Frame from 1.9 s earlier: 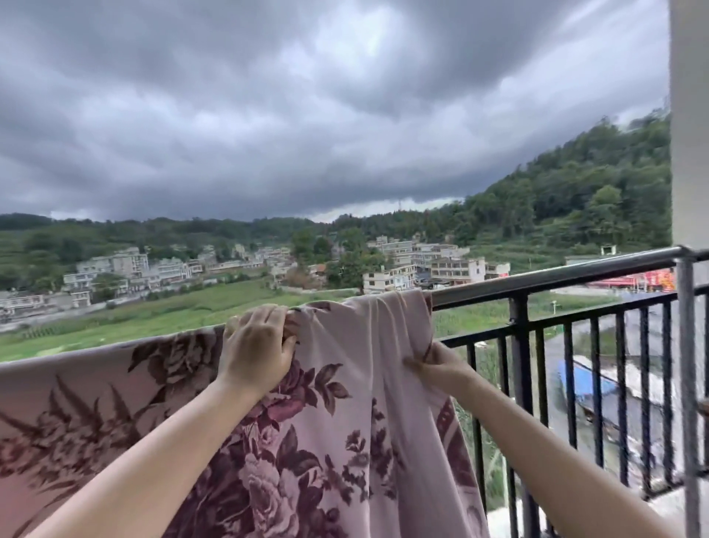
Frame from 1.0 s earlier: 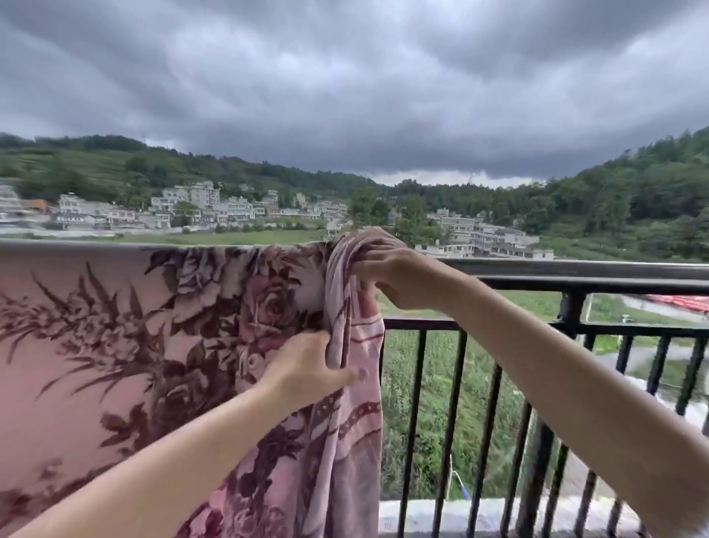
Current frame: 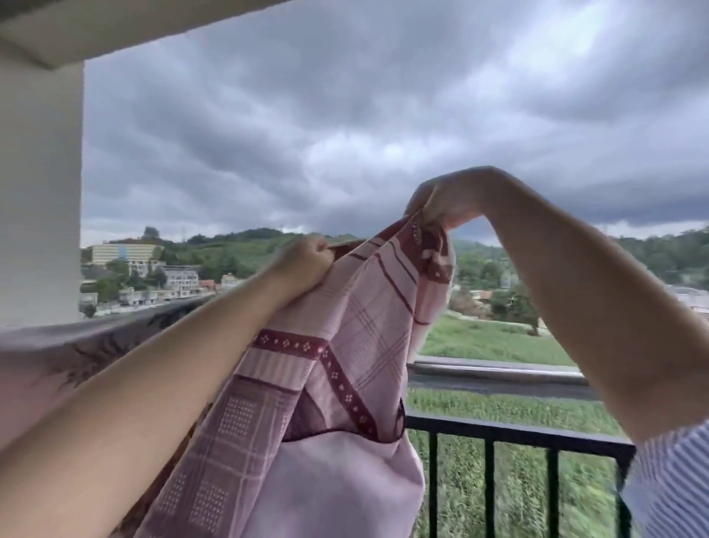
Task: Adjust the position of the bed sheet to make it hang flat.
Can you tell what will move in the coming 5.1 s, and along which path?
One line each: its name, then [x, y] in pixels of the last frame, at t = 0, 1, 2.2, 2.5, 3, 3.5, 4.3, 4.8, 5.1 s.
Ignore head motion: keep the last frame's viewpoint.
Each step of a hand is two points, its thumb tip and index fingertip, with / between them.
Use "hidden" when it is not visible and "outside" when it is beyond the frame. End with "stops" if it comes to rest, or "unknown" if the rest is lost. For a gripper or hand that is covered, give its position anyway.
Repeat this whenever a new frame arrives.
pink floral bed sheet: [288, 399] outside [478, 499] [485, 511] [549, 412] [607, 518] outside outside outside
left hand: [331, 246]/[332, 260] [369, 364]/[381, 347] [566, 287]/[589, 325] [544, 327]/[550, 354] [635, 270]/[626, 258] outside outside outside outside
right hand: [427, 230]/[418, 244] [468, 447]/[416, 395] [645, 315]/[636, 334] [617, 452]/[632, 374] outside outside outside outside outside

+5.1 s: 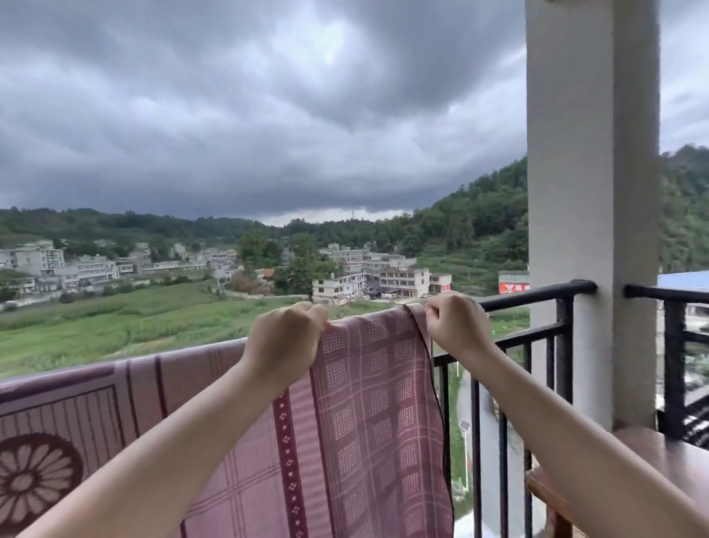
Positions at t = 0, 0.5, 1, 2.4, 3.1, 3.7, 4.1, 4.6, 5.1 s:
pink floral bed sheet: [266, 438] [234, 465] [258, 463] [239, 476] hidden hidden outside hidden hidden
left hand: [317, 315]/[315, 323] [265, 306]/[262, 314] [324, 323]/[306, 315] [265, 323]/[245, 339] unknown
right hand: [436, 299]/[435, 314] [401, 295]/[398, 302] [403, 315]/[435, 339] [339, 315]/[338, 322] unknown

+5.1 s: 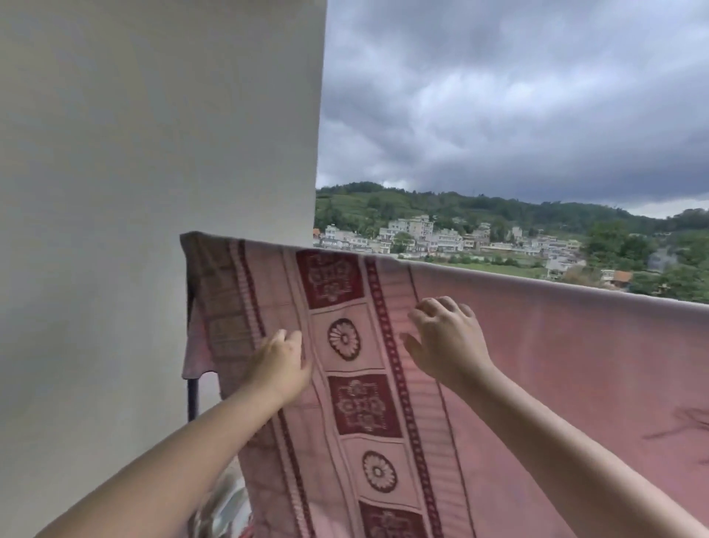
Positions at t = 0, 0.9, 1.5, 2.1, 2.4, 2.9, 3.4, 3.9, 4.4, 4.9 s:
pink floral bed sheet: [465, 405] [277, 333] [226, 321] [255, 283] [242, 295] [237, 287] [268, 298] [243, 316] [247, 296] [281, 308]
left hand: [307, 354]/[297, 338] [204, 291]/[205, 302] [186, 232]/[184, 237] [215, 222]/[210, 224] [199, 250]/[198, 260] [187, 214]/[193, 221] [227, 229]/[232, 230] [191, 250]/[192, 255] [190, 218]/[191, 222] [239, 242]/[239, 239]
right hand: [404, 327]/[408, 318] [197, 353]/[228, 335] [209, 246]/[214, 257] [214, 223]/[227, 230] [206, 231]/[223, 235] [228, 221]/[231, 226] [230, 228]/[248, 234] [229, 236]/[237, 238] [254, 205]/[243, 216] [252, 241]/[268, 249]

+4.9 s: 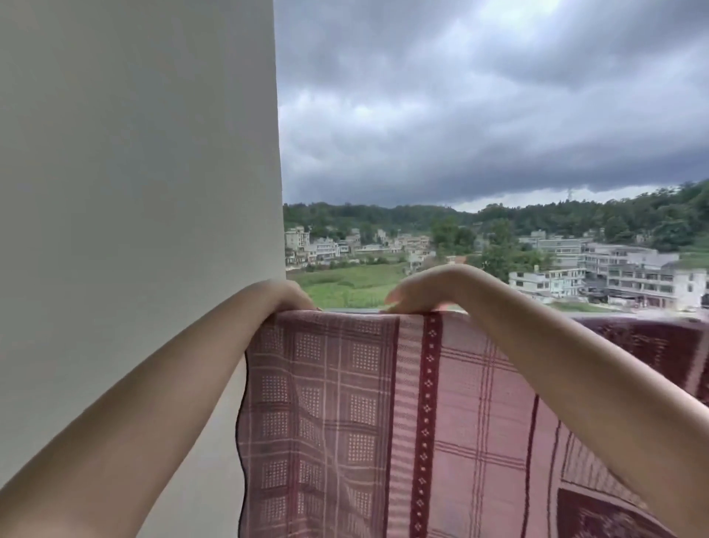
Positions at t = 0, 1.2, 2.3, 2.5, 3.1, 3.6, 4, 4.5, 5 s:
pink floral bed sheet: [471, 427] [469, 433] [678, 515] outside outside outside outside outside outside
left hand: [320, 317]/[299, 310] [247, 267]/[250, 270] [626, 356]/[597, 307] [678, 340]/[637, 308] [616, 283]/[612, 292] outside outside outside outside
right hand: [381, 316]/[397, 323] [397, 253]/[403, 267] outside outside outside outside outside outside outside

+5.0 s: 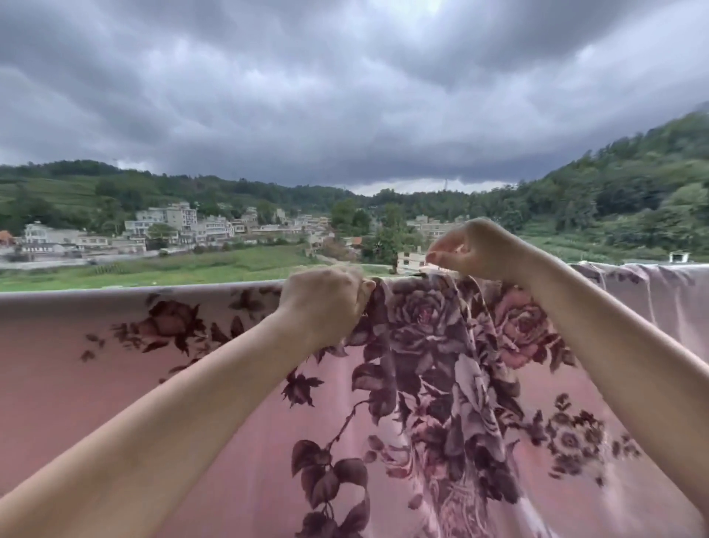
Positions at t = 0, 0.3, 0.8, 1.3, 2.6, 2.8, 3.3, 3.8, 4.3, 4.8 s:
pink floral bed sheet: [354, 405] [421, 390] [488, 358] [551, 381] outside outside outside outside outside outside
left hand: [369, 270]/[354, 272] [432, 277]/[407, 269] [511, 266]/[472, 261] [632, 267]/[582, 249] outside outside outside outside outside outside
right hand: [428, 256]/[423, 252] [527, 289]/[520, 273] [560, 207]/[555, 221] [664, 273]/[645, 272] outside outside outside outside outside outside

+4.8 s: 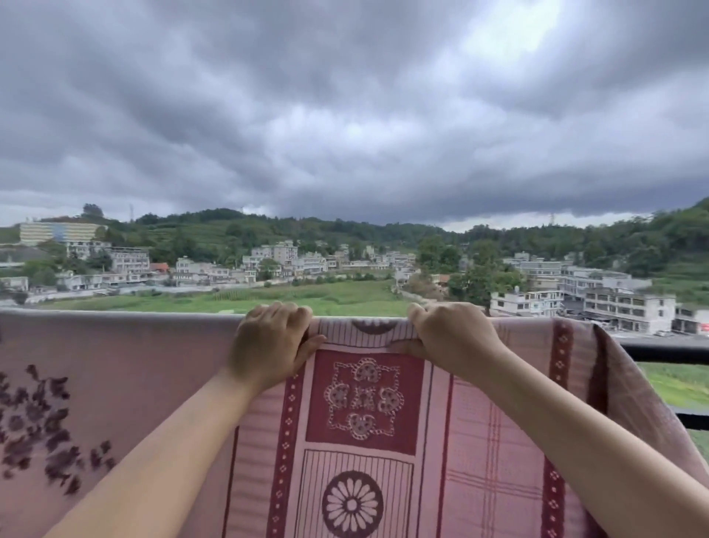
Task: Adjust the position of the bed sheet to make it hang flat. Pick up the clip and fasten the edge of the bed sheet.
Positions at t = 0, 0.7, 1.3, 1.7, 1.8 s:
pink floral bed sheet: [327, 427] [321, 444] outside hidden hidden
left hand: [330, 318]/[302, 324] [370, 356]/[367, 319] outside unknown
right hand: [383, 346]/[407, 307] [429, 364]/[437, 322] unknown

